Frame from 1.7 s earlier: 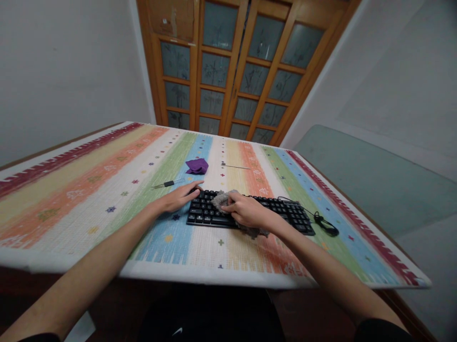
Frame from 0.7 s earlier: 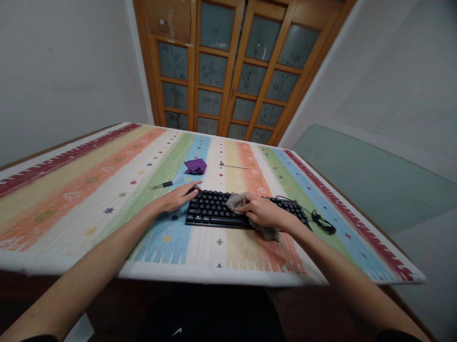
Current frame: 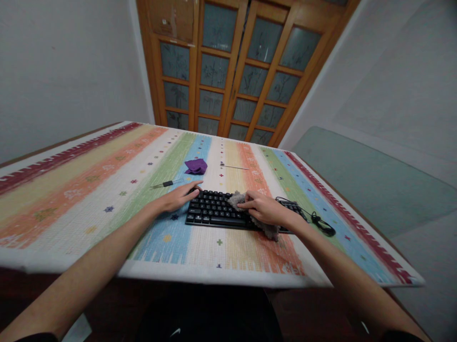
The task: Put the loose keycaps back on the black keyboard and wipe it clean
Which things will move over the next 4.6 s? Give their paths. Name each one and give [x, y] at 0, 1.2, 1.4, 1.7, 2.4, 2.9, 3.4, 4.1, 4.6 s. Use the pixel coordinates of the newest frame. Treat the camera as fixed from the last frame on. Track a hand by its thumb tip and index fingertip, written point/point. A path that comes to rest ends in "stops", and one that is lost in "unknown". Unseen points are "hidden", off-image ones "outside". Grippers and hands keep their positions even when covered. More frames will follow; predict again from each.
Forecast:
gray cleaning cloth: [239, 200] [245, 202] [246, 203] [248, 204] [251, 202] [254, 205] [270, 207] [259, 212] [202, 203]
right hand: [249, 208]/[235, 209] [257, 211]/[244, 209] [255, 214]/[243, 215] [259, 214]/[246, 215] [262, 209]/[249, 209] [265, 214]/[251, 215] [279, 215]/[267, 217] [258, 204]/[244, 201] [202, 205]/[199, 203]

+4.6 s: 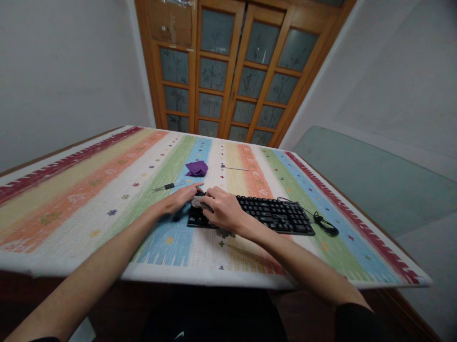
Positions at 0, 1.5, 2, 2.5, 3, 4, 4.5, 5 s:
gray cleaning cloth: [203, 205] [214, 207] [222, 208] [227, 209] [231, 210] [246, 211] [248, 211] [233, 210]
right hand: [203, 207]/[200, 205] [219, 219]/[212, 220] [227, 220]/[218, 220] [232, 219]/[223, 220] [238, 218]/[230, 221] [254, 219]/[242, 220] [256, 218]/[244, 219] [234, 207]/[222, 205]

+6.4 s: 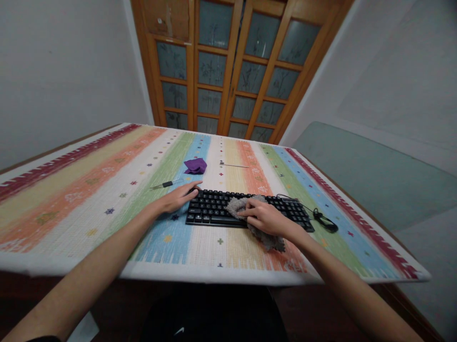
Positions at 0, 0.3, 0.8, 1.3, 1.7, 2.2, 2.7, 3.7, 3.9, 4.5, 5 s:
gray cleaning cloth: [243, 208] [248, 209] [259, 210] [275, 213] [280, 212] [273, 216] [276, 216] [258, 213] [259, 213] [261, 216] [212, 204]
right hand: [248, 217]/[236, 217] [254, 217]/[242, 217] [264, 217]/[251, 217] [278, 214]/[270, 218] [284, 216]/[274, 217] [272, 215]/[260, 213] [277, 218]/[269, 220] [263, 218]/[253, 217] [264, 217]/[256, 218] [256, 199]/[249, 201] [196, 217]/[192, 216]

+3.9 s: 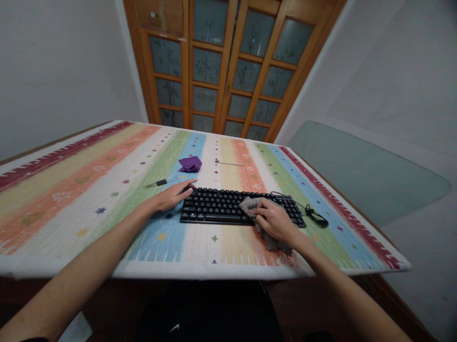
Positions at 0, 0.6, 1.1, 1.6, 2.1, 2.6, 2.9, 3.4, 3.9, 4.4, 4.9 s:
gray cleaning cloth: [253, 210] [255, 213] [207, 202] [212, 204] [222, 208] [238, 211] [248, 213] [256, 214] [259, 219] [255, 210] [256, 209]
left hand: [192, 190]/[198, 181] [193, 190]/[198, 181] [192, 186]/[198, 181] [193, 188]/[197, 180] [193, 188]/[198, 180] [193, 188]/[198, 181] [193, 189]/[198, 180] [193, 188]/[197, 181] [198, 194]/[200, 181] [236, 222]/[237, 203] [233, 221]/[234, 205]
right hand: [258, 214]/[250, 215] [250, 196]/[244, 199] [191, 215]/[187, 214] [193, 223]/[188, 219] [206, 223]/[200, 220] [224, 222]/[218, 222] [236, 223]/[229, 221] [245, 226]/[238, 222] [259, 213]/[249, 207] [249, 223]/[240, 218] [255, 225]/[246, 219]

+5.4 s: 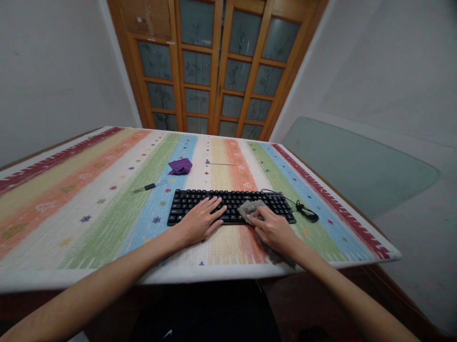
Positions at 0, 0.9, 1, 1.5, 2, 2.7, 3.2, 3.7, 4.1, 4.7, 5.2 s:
gray cleaning cloth: [253, 210] [276, 213] [277, 213] [268, 210] [273, 212] [284, 221] [272, 210] [278, 219] [279, 204] [270, 204] [276, 203]
left hand: [222, 222]/[226, 208] [223, 222]/[226, 207] [225, 223]/[229, 208] [256, 238]/[260, 228] [260, 237]/[262, 221] stops
right hand: [256, 223]/[246, 218] [280, 213]/[269, 207] [282, 212]/[272, 206] [269, 223]/[260, 219] [278, 223]/[267, 218] [286, 209]/[276, 202] [273, 220]/[264, 215] [280, 222]/[270, 221] [277, 188]/[273, 187] [260, 195]/[252, 195] [268, 194]/[258, 194]

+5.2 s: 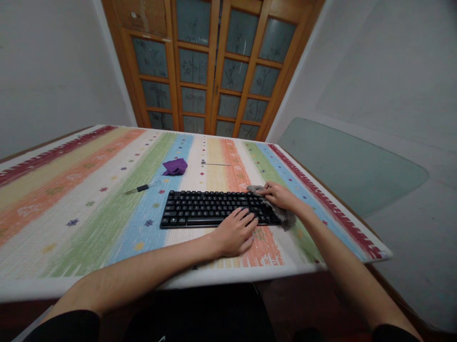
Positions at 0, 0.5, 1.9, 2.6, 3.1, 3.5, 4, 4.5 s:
gray cleaning cloth: [272, 204] [273, 203] [275, 211] [271, 213] [275, 213] [276, 214] [271, 217] [273, 217]
right hand: [264, 195]/[254, 195] [265, 189]/[255, 187] [269, 201]/[256, 200] [263, 200]/[252, 200] [268, 200]/[258, 199] [268, 199]/[259, 199] [264, 205]/[253, 204] [269, 205]/[257, 205]

